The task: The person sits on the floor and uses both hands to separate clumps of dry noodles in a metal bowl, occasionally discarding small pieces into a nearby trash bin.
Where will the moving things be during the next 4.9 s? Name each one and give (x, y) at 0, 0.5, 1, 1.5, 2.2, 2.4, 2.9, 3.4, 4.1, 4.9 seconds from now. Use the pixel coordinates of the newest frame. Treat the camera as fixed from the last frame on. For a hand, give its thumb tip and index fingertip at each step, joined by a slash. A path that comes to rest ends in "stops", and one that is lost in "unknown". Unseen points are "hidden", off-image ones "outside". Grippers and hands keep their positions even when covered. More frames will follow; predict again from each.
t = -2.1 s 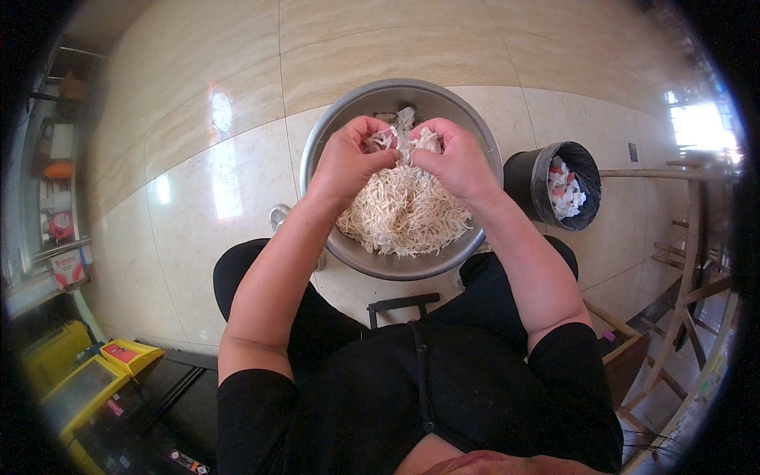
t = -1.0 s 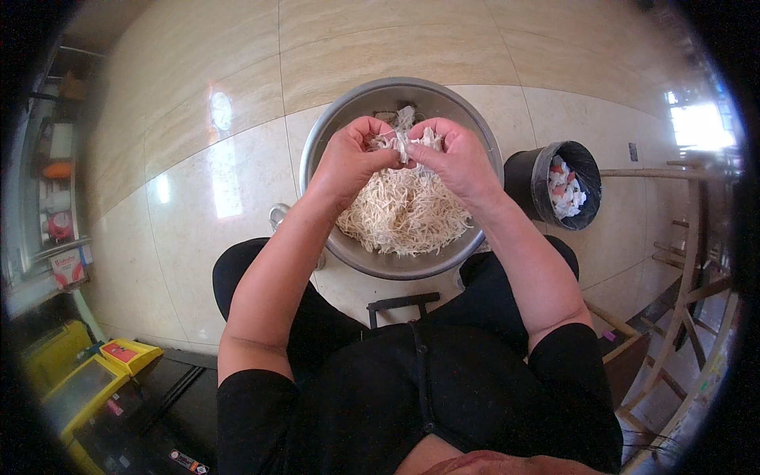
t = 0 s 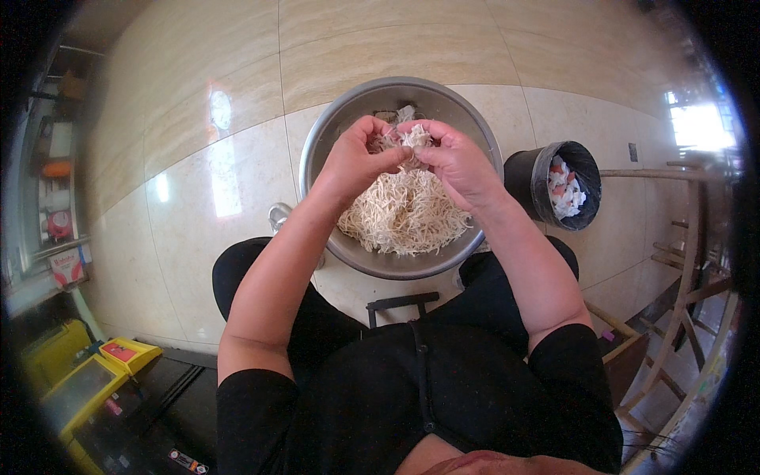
left hand: (405, 150)/(396, 145) (400, 146)/(399, 139) (402, 151)/(399, 138) (397, 152)/(395, 138) (397, 151)/(394, 137) (399, 152)/(396, 138) (399, 152)/(392, 136) (399, 150)/(389, 137) (400, 154)/(385, 136) (398, 151)/(382, 135)
right hand: (413, 148)/(400, 133) (416, 144)/(408, 127) (414, 143)/(408, 130) (416, 142)/(409, 131) (411, 146)/(409, 140) (412, 146)/(411, 139) (413, 146)/(414, 139) (411, 149)/(412, 142) (417, 150)/(421, 140) (417, 146)/(422, 138)

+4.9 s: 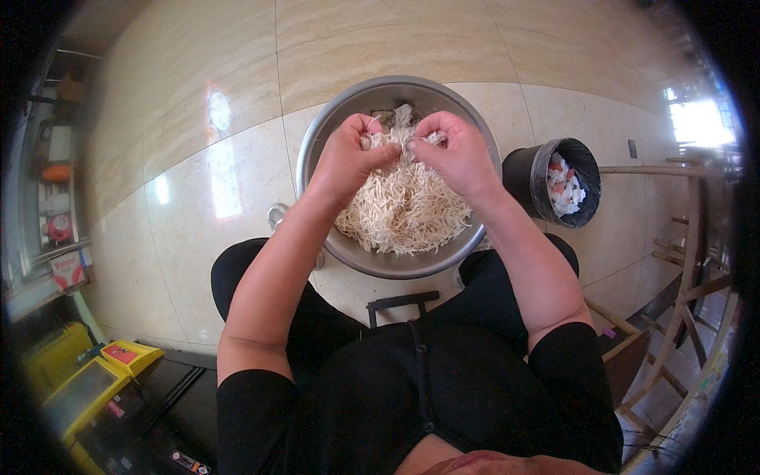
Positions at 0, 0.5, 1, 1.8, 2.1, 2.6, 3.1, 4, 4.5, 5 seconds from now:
clump of pale noodles: (401, 142) (400, 141) (405, 139) (398, 144) (404, 144) (399, 146) (403, 136) (406, 177) (447, 154) (428, 145)
left hand: (394, 150)/(378, 134) (395, 152)/(378, 137) (390, 150)/(378, 133) (394, 148)/(396, 134) (393, 147)/(394, 134) (385, 160)/(390, 132) (386, 150)/(385, 129) (384, 176)/(396, 168) (396, 163)/(395, 159) (416, 152)/(417, 141)
right hand: (414, 145)/(419, 137) (412, 147)/(417, 137) (420, 139)/(424, 128) (410, 153)/(413, 142) (411, 153)/(411, 144) (404, 158)/(403, 146) (411, 151)/(416, 146) (423, 183)/(415, 175) (443, 160)/(445, 154) (429, 162)/(439, 155)

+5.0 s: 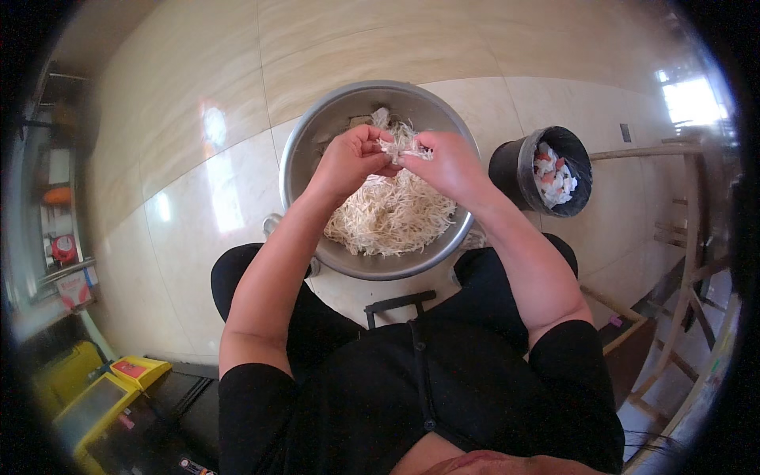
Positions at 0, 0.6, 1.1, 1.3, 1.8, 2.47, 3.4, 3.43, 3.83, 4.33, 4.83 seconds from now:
clump of pale noodles: (403, 146) (379, 149) (379, 149) (384, 144) (382, 147) (412, 135) (405, 138) (404, 137) (378, 142) (360, 148) (364, 143)
left hand: (391, 154)/(392, 143) (369, 160)/(367, 146) (363, 156)/(355, 139) (360, 155)/(350, 135) (366, 162)/(361, 138) (382, 215)/(395, 196) (396, 149)/(397, 140) (393, 149)/(394, 140) (368, 155)/(370, 142) (357, 155)/(350, 154) (363, 156)/(348, 149)
right hand: (405, 163)/(416, 155) (384, 163)/(389, 157) (383, 162)/(388, 157) (387, 158)/(390, 153) (384, 161)/(387, 157) (400, 143)/(401, 138) (408, 148)/(405, 136) (407, 148)/(404, 137) (392, 146)/(391, 141) (370, 155)/(365, 143) (374, 153)/(376, 139)

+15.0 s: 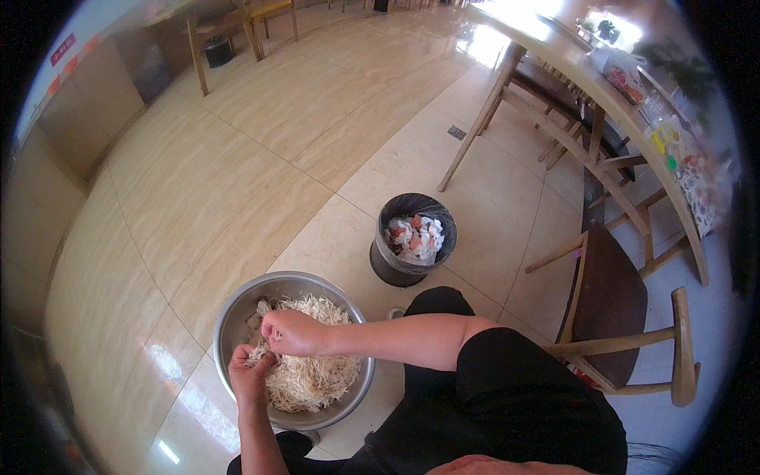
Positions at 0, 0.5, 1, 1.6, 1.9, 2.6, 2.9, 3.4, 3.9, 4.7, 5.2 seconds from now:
clump of pale noodles: (259, 353) (256, 351) (257, 350) (259, 348) (259, 339) (257, 347) (268, 340) (264, 340) (264, 340) (253, 344) (260, 343)
left hand: (270, 354)/(259, 355) (266, 356)/(251, 356) (267, 353)/(258, 348) (270, 351)/(258, 347) (267, 345)/(258, 341) (267, 349)/(255, 342) (270, 342)/(265, 333) (267, 342)/(264, 336) (270, 341)/(262, 337) (264, 345)/(250, 340) (268, 347)/(255, 340)
right hand: (273, 343)/(270, 334) (273, 334)/(270, 326) (272, 342)/(269, 334) (275, 339)/(274, 333) (274, 332)/(273, 319) (277, 332)/(274, 319) (271, 330)/(266, 324) (273, 330)/(272, 314) (279, 332)/(272, 311) (276, 327)/(273, 310) (275, 333)/(273, 317)

